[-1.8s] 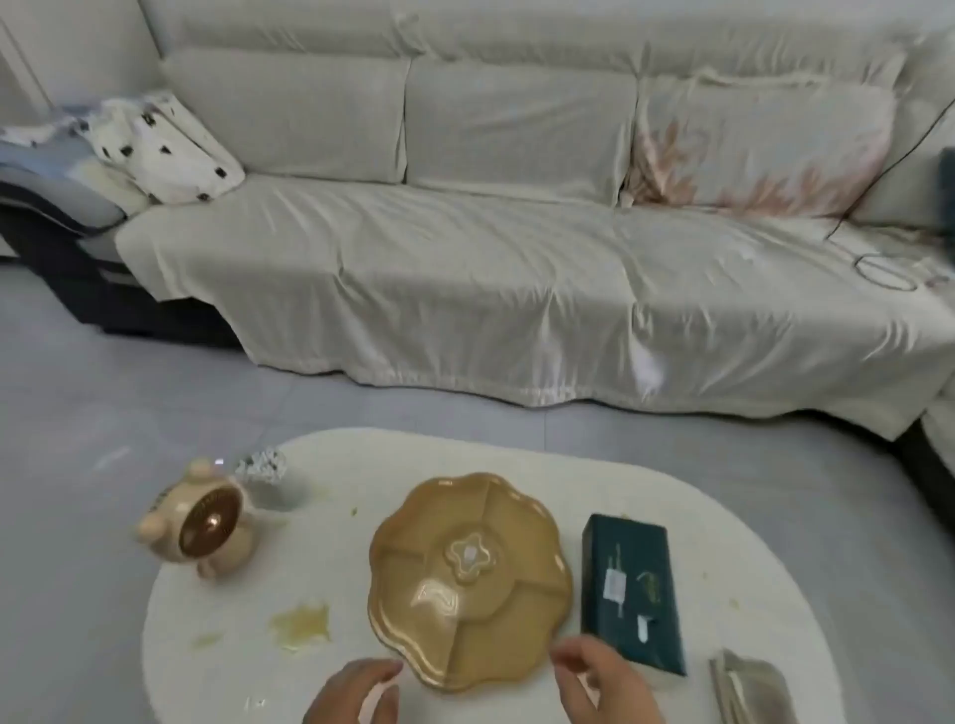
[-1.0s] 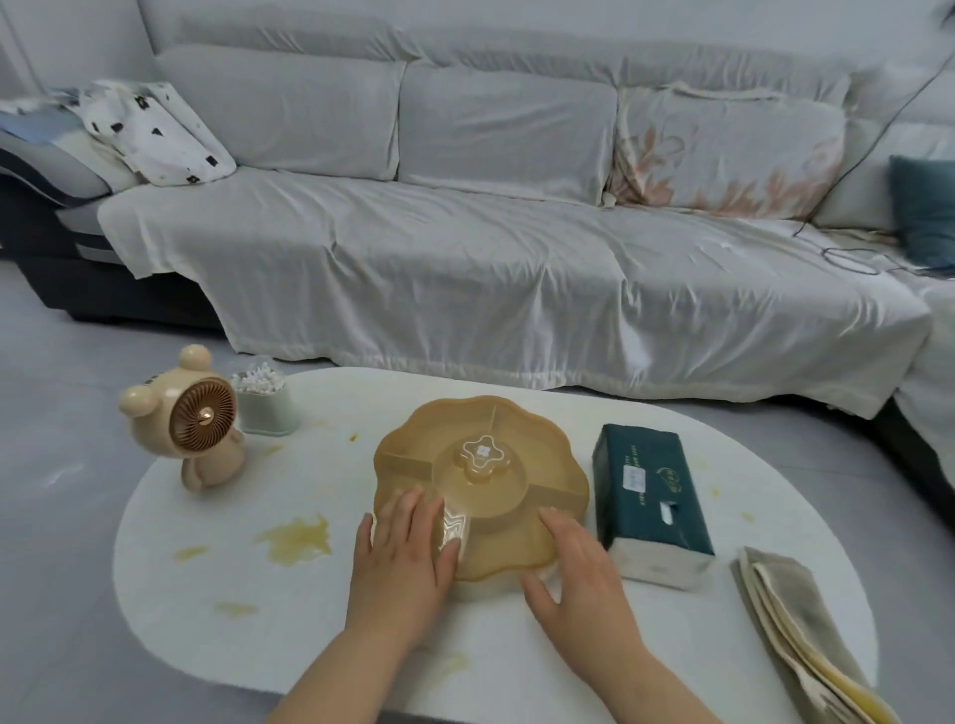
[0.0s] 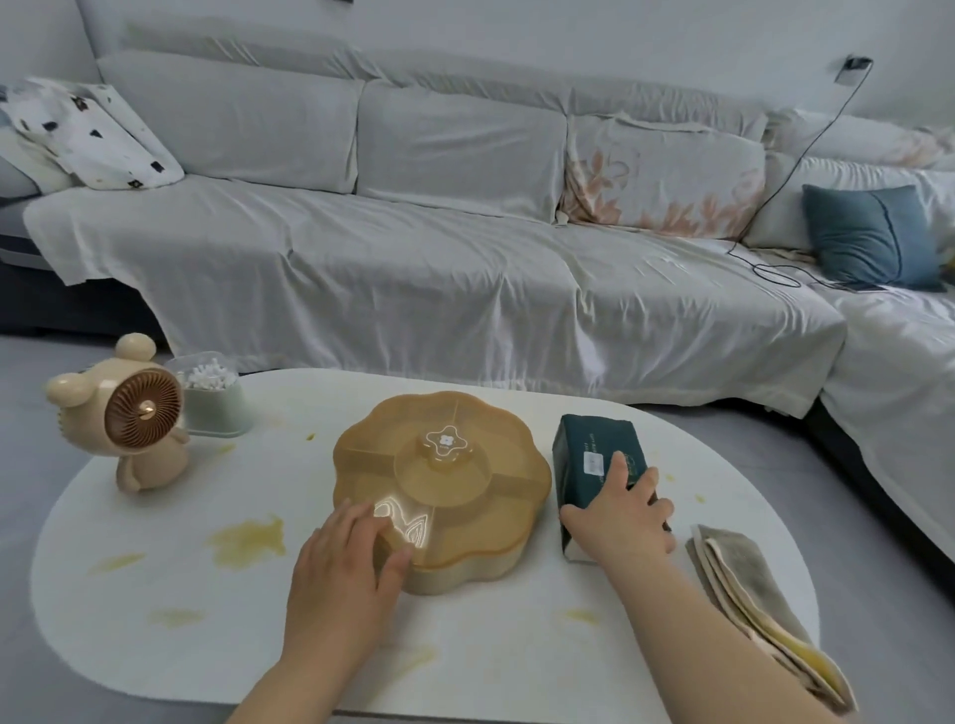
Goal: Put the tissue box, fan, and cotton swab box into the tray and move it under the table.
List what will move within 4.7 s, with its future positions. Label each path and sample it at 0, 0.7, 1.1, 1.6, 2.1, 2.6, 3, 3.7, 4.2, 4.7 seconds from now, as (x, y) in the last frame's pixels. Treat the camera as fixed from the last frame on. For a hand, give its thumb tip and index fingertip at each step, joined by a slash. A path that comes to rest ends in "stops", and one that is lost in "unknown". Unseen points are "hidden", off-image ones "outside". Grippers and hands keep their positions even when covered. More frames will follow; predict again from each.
dark green tissue pack: (603, 475) (509, 423) (512, 416) (517, 417) (540, 422) stops
beige bear-shaped fan: (125, 413) (125, 413) (125, 413) (125, 413) (125, 413) (115, 409) (84, 415) (54, 414) (282, 425) (359, 418)
pale green cotton swab box: (212, 396) (212, 396) (212, 396) (212, 396) (212, 396) (218, 389) (210, 412) (258, 368) (411, 449) (430, 442)
left hand: (403, 542)/(386, 510) (407, 527)/(384, 476) (408, 525)/(387, 478) (385, 517)/(368, 470) (166, 472)/(74, 431) (173, 448)/(126, 439) (135, 461)/(98, 447) (113, 460)/(74, 447) (305, 450)/(309, 450) (356, 434)/(347, 440)
right hand: (566, 503)/(621, 447) (493, 440)/(531, 383) (479, 434)/(521, 379) (489, 418)/(536, 368) (240, 433)/(284, 368) (187, 422)/(214, 383) (193, 431)/(219, 398) (231, 383)/(251, 375) (382, 454)/(415, 441) (416, 434)/(464, 407)

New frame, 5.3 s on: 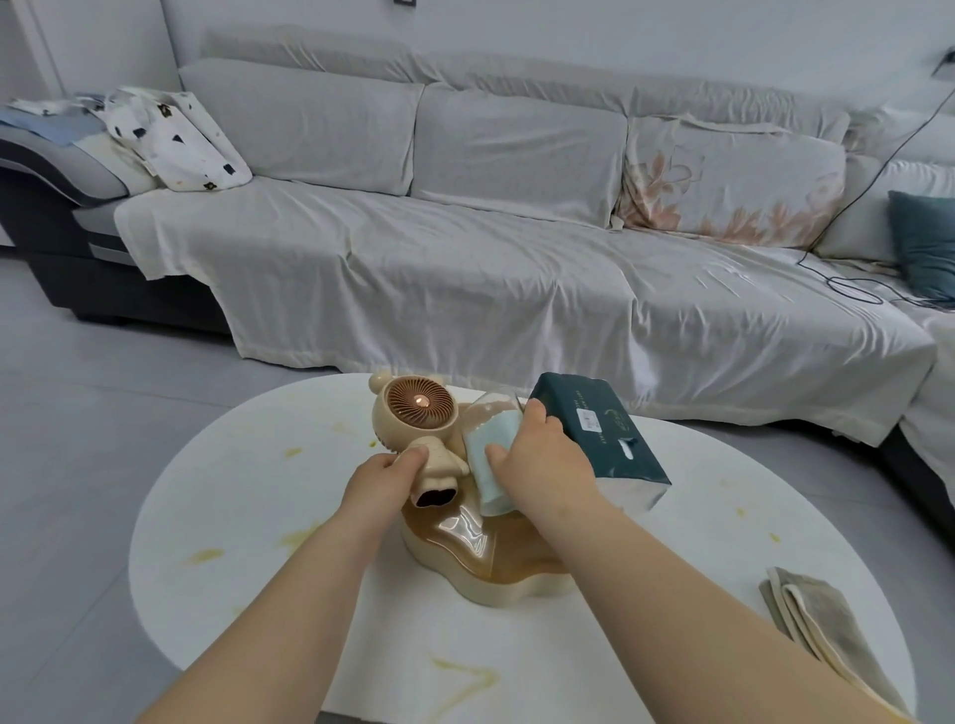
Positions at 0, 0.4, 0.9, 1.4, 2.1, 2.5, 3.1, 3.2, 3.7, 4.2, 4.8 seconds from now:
amber flower-shaped tray: (489, 534) (489, 534) (489, 534) (489, 534) (489, 534) (489, 534) (489, 534) (489, 534) (489, 534) (489, 534) outside
dark green tissue pack: (603, 439) (603, 439) (603, 439) (603, 439) (585, 436) (584, 438) (625, 529) (623, 585) outside outside outside
beige bear-shaped fan: (421, 434) (438, 445) (434, 443) (431, 442) (426, 443) (432, 440) (363, 585) (301, 715) outside outside outside
pale green cotton swab box: (497, 455) (509, 448) (506, 446) (519, 441) (519, 441) (519, 441) (522, 581) (508, 688) outside outside outside
left hand: (421, 444)/(425, 469) (448, 462)/(437, 485) (437, 453)/(402, 447) (431, 452)/(410, 454) (441, 459)/(425, 490) (442, 457)/(436, 451) (383, 601)/(391, 611) outside outside outside outside
right hand: (492, 436)/(530, 400) (502, 441)/(547, 390) (501, 441)/(526, 395) (626, 466)/(616, 483) (605, 446)/(587, 450) (598, 459)/(580, 453) (669, 614)/(625, 578) (687, 703)/(631, 661) outside outside outside

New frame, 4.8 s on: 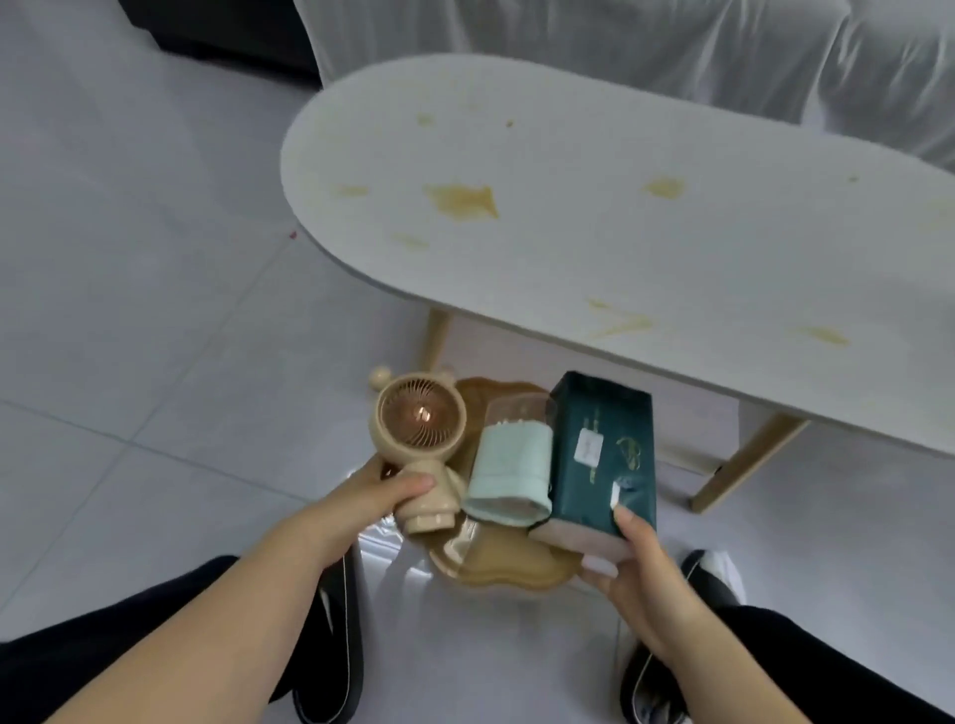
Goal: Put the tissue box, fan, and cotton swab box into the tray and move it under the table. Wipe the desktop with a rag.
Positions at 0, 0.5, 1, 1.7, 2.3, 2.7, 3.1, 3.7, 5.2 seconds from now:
amber flower-shaped tray: (500, 534) (565, 442) (576, 421) (575, 398) (579, 395) (585, 395) stops
dark green tissue pack: (600, 464) (644, 402) (643, 391) (645, 382) (643, 382) (645, 378) (647, 381) (657, 388) (657, 388)
beige bear-shaped fan: (419, 445) (515, 365) (528, 358) (522, 347) (533, 353) (530, 351) (525, 347) (487, 346) (497, 363)
pale green cotton swab box: (513, 463) (581, 384) (587, 373) (590, 360) (589, 362) (576, 365) (574, 378) stops
left hand: (438, 486)/(431, 449) (524, 389)/(509, 379) (540, 371)/(525, 361) (527, 343)/(500, 341) (530, 343)/(512, 334) (521, 335)/(511, 335) (551, 350)/(515, 338) (507, 361)/(490, 362) (497, 390)/(499, 381)
right hand: (602, 507)/(579, 491) (659, 401)/(621, 399) (657, 382)/(638, 378) (658, 380)/(650, 382) (652, 382)/(647, 374) (664, 379)/(654, 370) (665, 379)/(665, 375) (636, 385)/(649, 397) (602, 402)/(605, 398)

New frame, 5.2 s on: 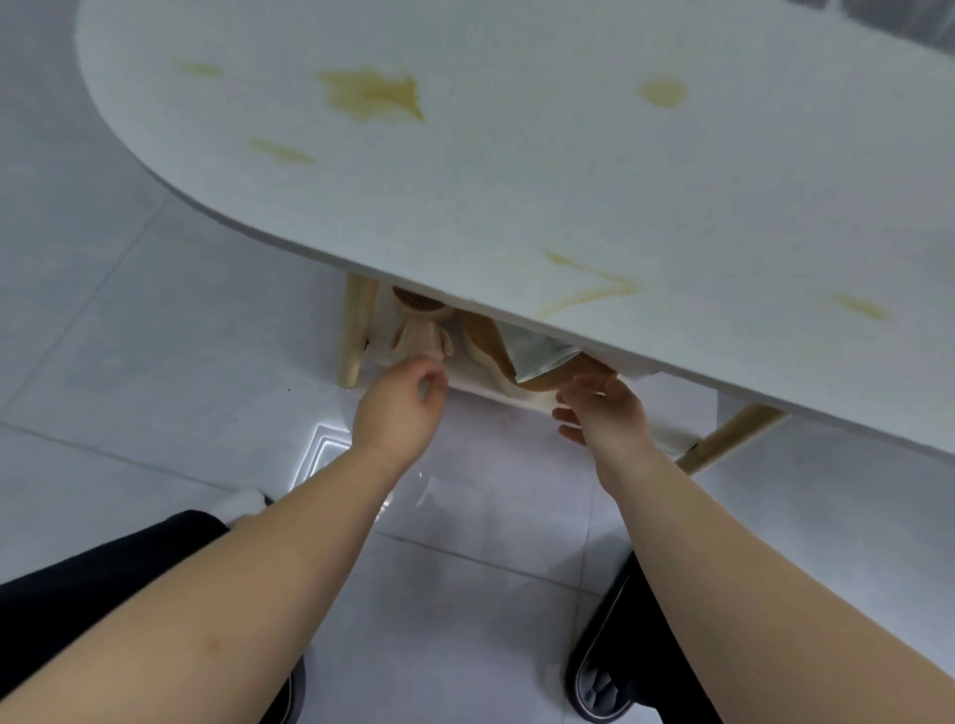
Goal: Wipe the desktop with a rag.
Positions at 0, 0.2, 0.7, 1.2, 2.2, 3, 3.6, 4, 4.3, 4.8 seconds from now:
folded gray and yellow rag: hidden outside outside outside outside outside outside (830, 89) outside outside
left hand: (436, 368)/(441, 355) (476, 406)/(487, 398) (606, 289)/(601, 270) (545, 170)/(566, 154) (617, 109)/(601, 140) (603, 109)/(597, 51) (608, 106)/(600, 50) (607, 108)/(601, 53) (606, 111)/(598, 61) (607, 116)/(595, 73)
right hand: (564, 383)/(567, 377) (607, 436)/(601, 423) outside outside outside outside outside (838, 130)/(820, 81) outside outside

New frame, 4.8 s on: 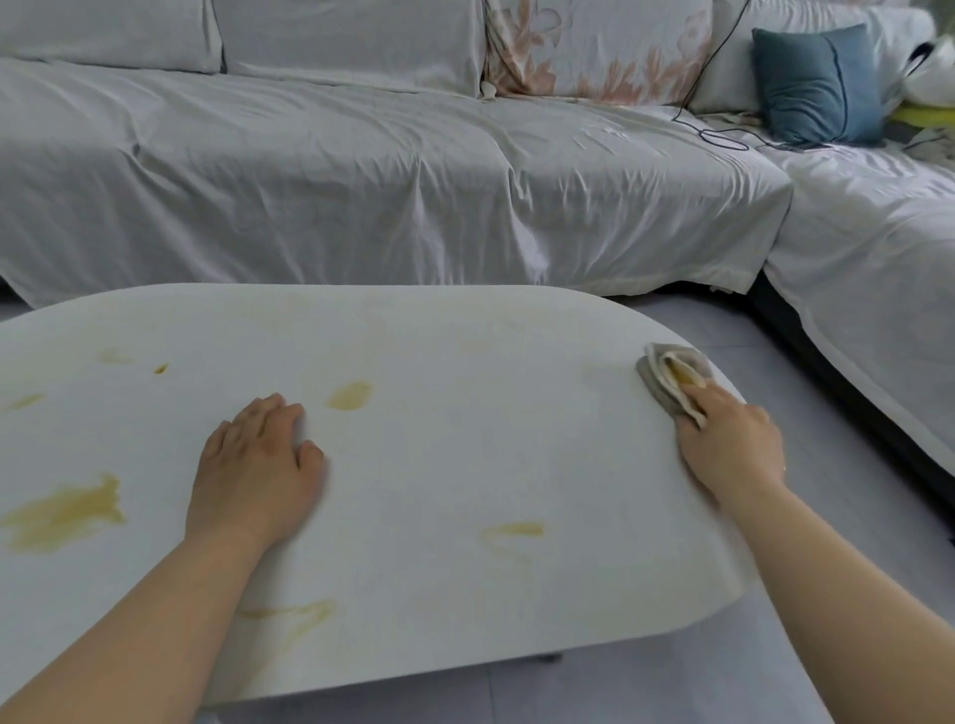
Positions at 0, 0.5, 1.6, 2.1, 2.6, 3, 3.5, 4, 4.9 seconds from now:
folded gray and yellow rag: (679, 384) (675, 425) (694, 440) (594, 403) (498, 313) (329, 306) (309, 335) (348, 388) (294, 482)
left hand: (301, 435)/(291, 396) (303, 438)/(292, 402) (302, 440)/(292, 404) (303, 435)/(292, 398) (299, 427)/(290, 386) (259, 418)/(264, 383) (253, 415)/(266, 380) (239, 418)/(258, 393) (129, 640)/(180, 636)
right hand: (688, 413)/(679, 389) (690, 461)/(673, 416) (709, 484)/(692, 431) (621, 444)/(599, 398) (522, 335)/(512, 314) (354, 325)/(333, 303) (347, 363)/(315, 338) (392, 414)/(355, 385) (318, 535)/(295, 483)

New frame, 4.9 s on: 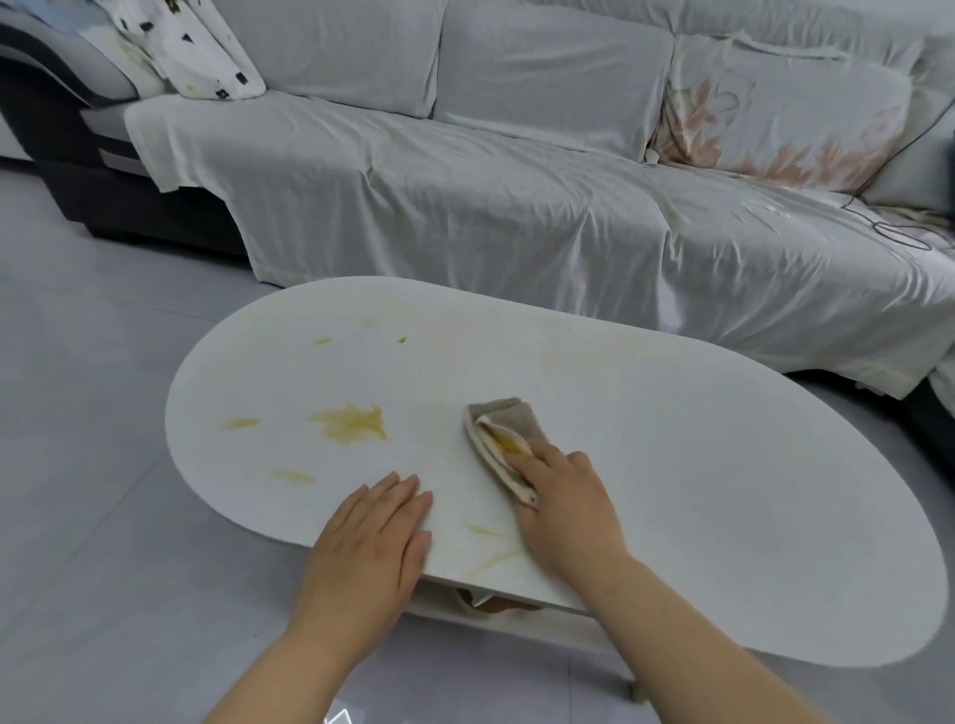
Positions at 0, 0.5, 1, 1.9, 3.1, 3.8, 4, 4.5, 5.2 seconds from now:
folded gray and yellow rag: (507, 445) (467, 491) (490, 529) (465, 435) (345, 295) (251, 322) (412, 299) (399, 346) (418, 387)
left hand: (428, 510)/(418, 530) (426, 531)/(417, 546) (416, 580)/(421, 473) (423, 563)/(420, 536) (233, 422)/(176, 391) (237, 421)/(178, 386) (237, 424)/(181, 389) (235, 439)/(182, 398) (256, 510)/(172, 430)
right hand: (522, 489)/(504, 446) (508, 543)/(474, 485) (522, 590)/(489, 521) (479, 477)/(461, 438) (361, 319)/(349, 304) (286, 339)/(256, 321) (426, 317)/(416, 302) (425, 372)/(398, 347) (443, 411)/(419, 383)

